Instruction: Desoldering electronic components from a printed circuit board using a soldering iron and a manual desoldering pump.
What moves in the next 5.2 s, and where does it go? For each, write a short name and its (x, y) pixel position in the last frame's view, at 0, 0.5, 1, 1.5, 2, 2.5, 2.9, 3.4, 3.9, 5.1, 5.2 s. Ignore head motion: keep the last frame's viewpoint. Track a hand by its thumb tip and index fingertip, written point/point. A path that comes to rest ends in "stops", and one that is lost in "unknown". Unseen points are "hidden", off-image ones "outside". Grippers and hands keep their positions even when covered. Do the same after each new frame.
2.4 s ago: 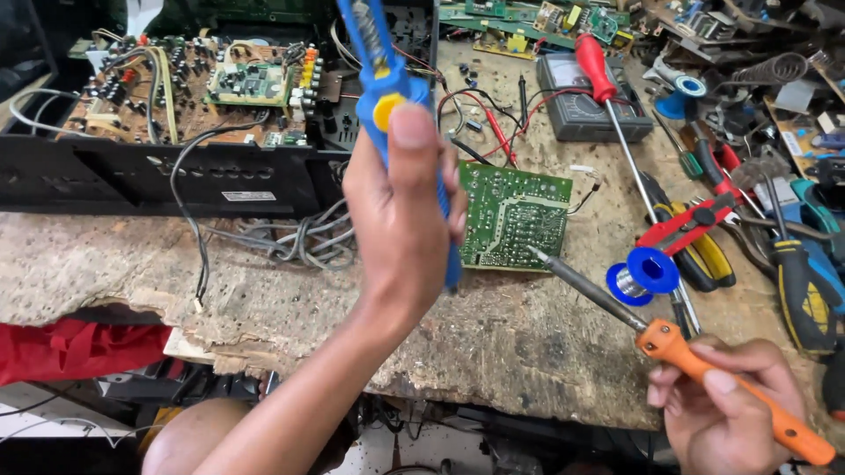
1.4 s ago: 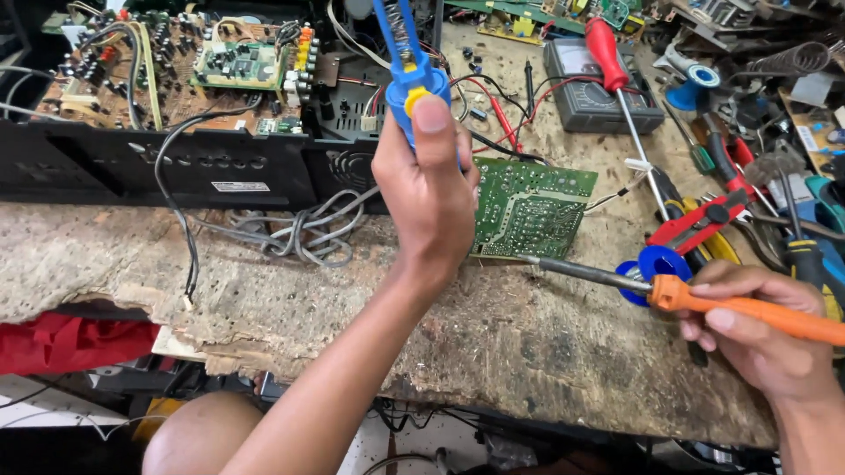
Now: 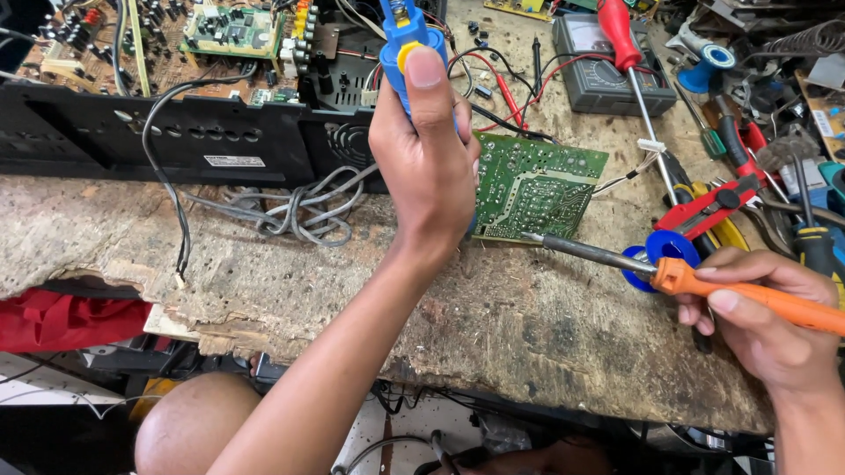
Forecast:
blue and yellow desoldering pump: (413, 53) (412, 54) (415, 57) (412, 61) (422, 70) (383, 193) (397, 254) (388, 255) (403, 255) (518, 219) (532, 334)
orange soldering iron: (676, 276) (676, 275) (675, 276) (676, 277) (677, 276) (684, 274) (681, 272) (679, 273) (680, 276) outside outside
left hand: (422, 66)/(453, 97) (414, 72)/(454, 93) (415, 77)/(457, 96) (412, 75)/(450, 104) (422, 99)/(471, 124) (406, 238)/(460, 182) (419, 313)/(462, 231) (408, 304)/(450, 228) (426, 303)/(462, 227) (505, 225)/(485, 227) (527, 324)/(487, 316)
right hand: (715, 298)/(702, 279) (716, 297)/(705, 280) (718, 298)/(704, 282) (716, 298)/(707, 280) (717, 293)/(709, 279) (724, 288)/(714, 278) (719, 287)/(717, 279) (722, 289)/(727, 283) (721, 290)/(727, 286) outside outside

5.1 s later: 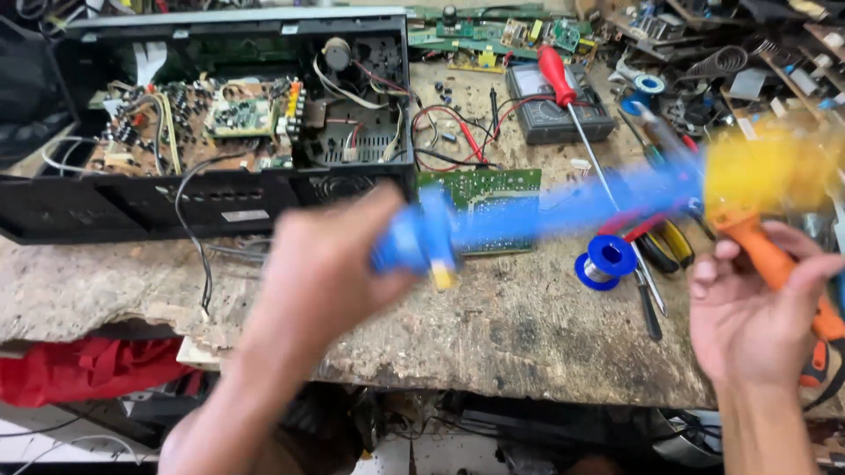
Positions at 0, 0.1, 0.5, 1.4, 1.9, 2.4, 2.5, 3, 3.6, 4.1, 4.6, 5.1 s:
blue and yellow desoldering pump: (430, 232) (462, 319) (474, 382) (497, 385) (408, 178) (411, 175) (410, 166) (423, 181) (421, 189) (424, 188) (420, 185) (415, 183)
orange soldering iron: (734, 219) (734, 233) (686, 296) (736, 330) (610, 147) (603, 152) (615, 138) (600, 132) (600, 132) (671, 205) (620, 179) (615, 173)
blue solder wire spool: (605, 263) (605, 263) (605, 263) (605, 263) (605, 263) (605, 263) (605, 263) (605, 263) (605, 263) (597, 262) (560, 226) (557, 221)
left hand: (423, 237)/(406, 239) (458, 312)/(427, 309) (432, 361)/(432, 361) (464, 360)/(461, 351) (417, 210)/(390, 217) (418, 210)/(394, 215) (421, 207)/(400, 209) (421, 220)/(402, 225) (427, 226)/(401, 232) (425, 227)/(401, 227) (427, 227)/(404, 237) (427, 224)/(418, 235)
right hand: (829, 260)/(751, 217) (828, 280)/(762, 251) (767, 377)/(720, 342) (740, 374)/(710, 344) (578, 182)/(590, 178) (536, 195)/(571, 179) (541, 186)/(583, 172) (538, 179)/(579, 163) (541, 174)/(579, 162) (592, 269)/(641, 230) (562, 237)/(592, 209) (560, 235)/(592, 204)

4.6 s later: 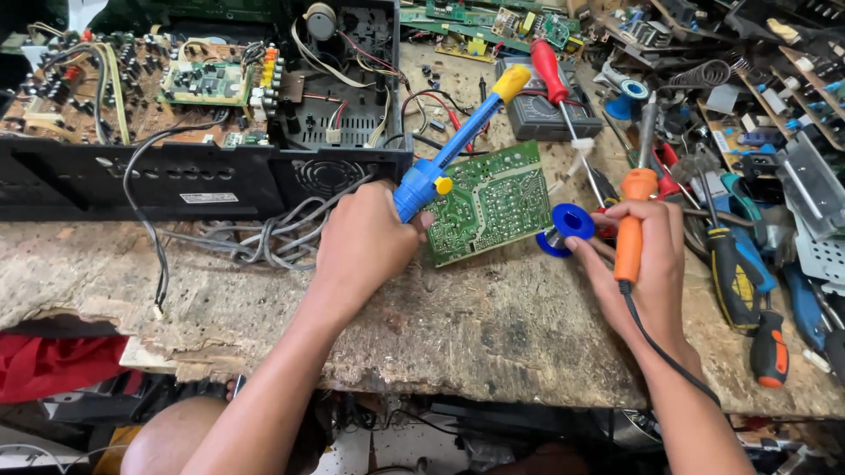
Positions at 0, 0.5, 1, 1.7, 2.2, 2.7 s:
orange soldering iron: (639, 186) (633, 179) (597, 147) (623, 142) (619, 171) (644, 152)
blue solder wire spool: (565, 230) (568, 224) (563, 228) (539, 247) stops
left hand: (429, 225)/(404, 235) (433, 222)/(423, 234) (430, 224)/(421, 228) (432, 224)/(419, 230) (433, 229)/(419, 236) (423, 232)/(407, 230)
right hand: (572, 242)/(607, 216) (568, 240)/(606, 210) (568, 204)/(579, 186) (565, 195)/(608, 173) (570, 207)/(613, 188) (599, 189)/(630, 173)

